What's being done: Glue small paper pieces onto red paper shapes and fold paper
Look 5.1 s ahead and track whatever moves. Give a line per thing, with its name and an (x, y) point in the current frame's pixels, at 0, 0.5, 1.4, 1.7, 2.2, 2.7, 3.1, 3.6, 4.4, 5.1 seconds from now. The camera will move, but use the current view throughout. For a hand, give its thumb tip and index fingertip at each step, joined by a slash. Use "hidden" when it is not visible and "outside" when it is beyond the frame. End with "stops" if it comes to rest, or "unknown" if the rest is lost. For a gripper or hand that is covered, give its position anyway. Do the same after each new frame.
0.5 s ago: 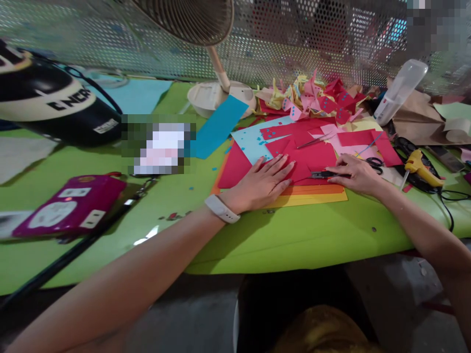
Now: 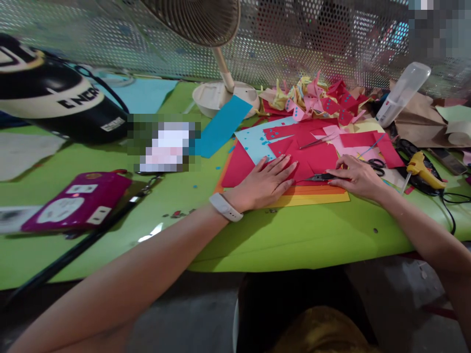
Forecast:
orange utility knife: (330, 177) (324, 180) (316, 180) (314, 181) (307, 185) (300, 185) (292, 188) (284, 191) (357, 154) (357, 154)
red paper strip: hidden hidden hidden hidden hidden hidden hidden hidden (310, 171) (332, 131)
left hand: (291, 181)/(297, 164) (292, 180)/(297, 164) (284, 172)/(295, 164) (285, 171)/(295, 164) (285, 173)/(295, 164) (285, 172)/(296, 164) (284, 172)/(296, 164) (283, 173)/(294, 161) (290, 181)/(281, 177) (290, 168)/(276, 163)
right hand: (331, 182)/(325, 173) (327, 185)/(321, 176) (320, 185)/(317, 175) (319, 186)/(316, 177) (315, 189)/(311, 178) (308, 190)/(305, 179) (301, 193)/(299, 182) (300, 193)/(294, 181) (309, 172)/(307, 160) (333, 149)/(330, 146)

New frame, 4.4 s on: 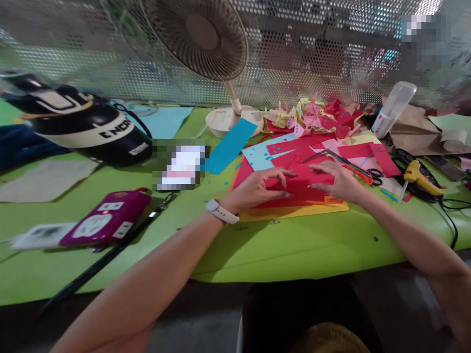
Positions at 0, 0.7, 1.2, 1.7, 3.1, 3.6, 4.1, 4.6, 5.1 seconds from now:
red paper folded into a triangle: (290, 176) (290, 179) (292, 180) hidden (291, 184) (290, 190) (290, 186) (294, 185) (302, 189)
red paper strip: (309, 183) (329, 146) (348, 148) stops
left hand: (292, 193)/(284, 189) (292, 180)/(279, 177) (286, 178)/(274, 180) unknown
right hand: (310, 184)/(308, 173) (331, 161)/(328, 158) (352, 147)/(354, 134) (341, 154)/(339, 147) (307, 186)/(313, 194) (304, 192)/(314, 198) (307, 184)/(313, 192) (312, 179)/(318, 185) (318, 178)/(323, 183)

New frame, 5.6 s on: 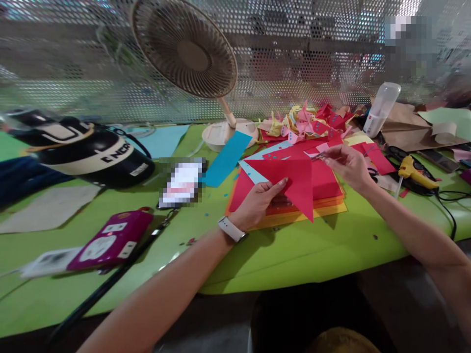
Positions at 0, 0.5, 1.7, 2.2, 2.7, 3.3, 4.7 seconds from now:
red paper folded into a triangle: (292, 181) (290, 179) (294, 175) (290, 172) (300, 178) stops
left hand: (290, 181)/(289, 189) (288, 179)/(287, 186) (285, 178)/(286, 181) (285, 178)/(287, 186) (288, 191)/(302, 191) (292, 191)/(300, 191) (289, 190)/(300, 186)
right hand: (324, 160)/(321, 157) (313, 191)/(295, 195) (322, 184)/(299, 190) (307, 180)/(309, 155) (313, 181)/(305, 170) (309, 186)/(299, 189) (308, 184)/(302, 186)

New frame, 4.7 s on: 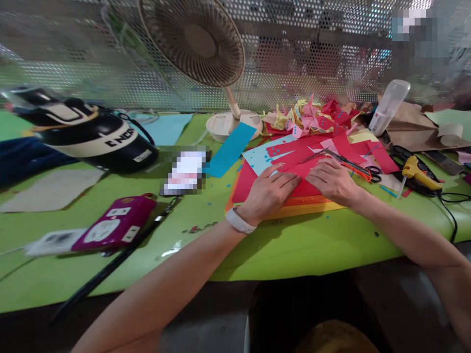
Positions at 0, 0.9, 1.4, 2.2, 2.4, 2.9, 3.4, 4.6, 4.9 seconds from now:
right hand: (312, 179)/(306, 181) (321, 180)/(317, 184) (320, 180)/(322, 182) (320, 180)/(324, 182) (320, 180)/(324, 182) (321, 184)/(324, 183) (321, 182)/(326, 182) (301, 209)/(306, 181) (305, 209)/(311, 182)

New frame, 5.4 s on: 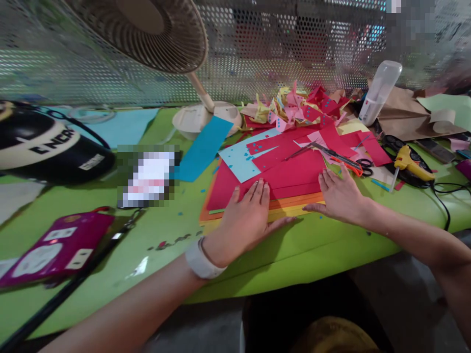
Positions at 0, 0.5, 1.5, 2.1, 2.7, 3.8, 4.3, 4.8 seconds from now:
left hand: (292, 217)/(272, 184) (287, 211)/(257, 197) (277, 189)/(280, 188) (268, 184)/(262, 186) (260, 184)/(259, 186) (272, 186)/(272, 189) (267, 189)/(265, 191) (268, 187)/(264, 189)
right hand: (303, 206)/(315, 177) (307, 202)/(324, 176) (308, 179)/(308, 180) (315, 177)/(320, 178) (318, 163)/(319, 176) (306, 182)/(309, 183) stops

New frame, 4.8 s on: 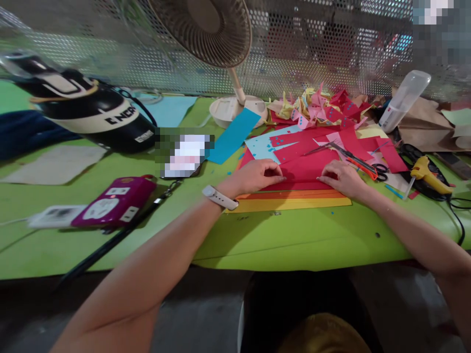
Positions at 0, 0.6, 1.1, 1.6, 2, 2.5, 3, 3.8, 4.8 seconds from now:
left hand: (285, 179)/(280, 180) (282, 179)/(278, 180) (283, 180)/(303, 165) (294, 183)/(316, 176) (286, 186)/(307, 178) (261, 193)/(285, 177) (260, 193)/(286, 179) (294, 184)/(299, 181) (296, 178)/(294, 179)
right hand: (318, 178)/(323, 180) (318, 177)/(323, 179) (318, 179)/(323, 178) (318, 178)/(322, 177) (318, 177)/(323, 178) (330, 174)/(333, 175) (306, 200)/(303, 180) (327, 182)/(322, 184) (317, 177)/(318, 178)

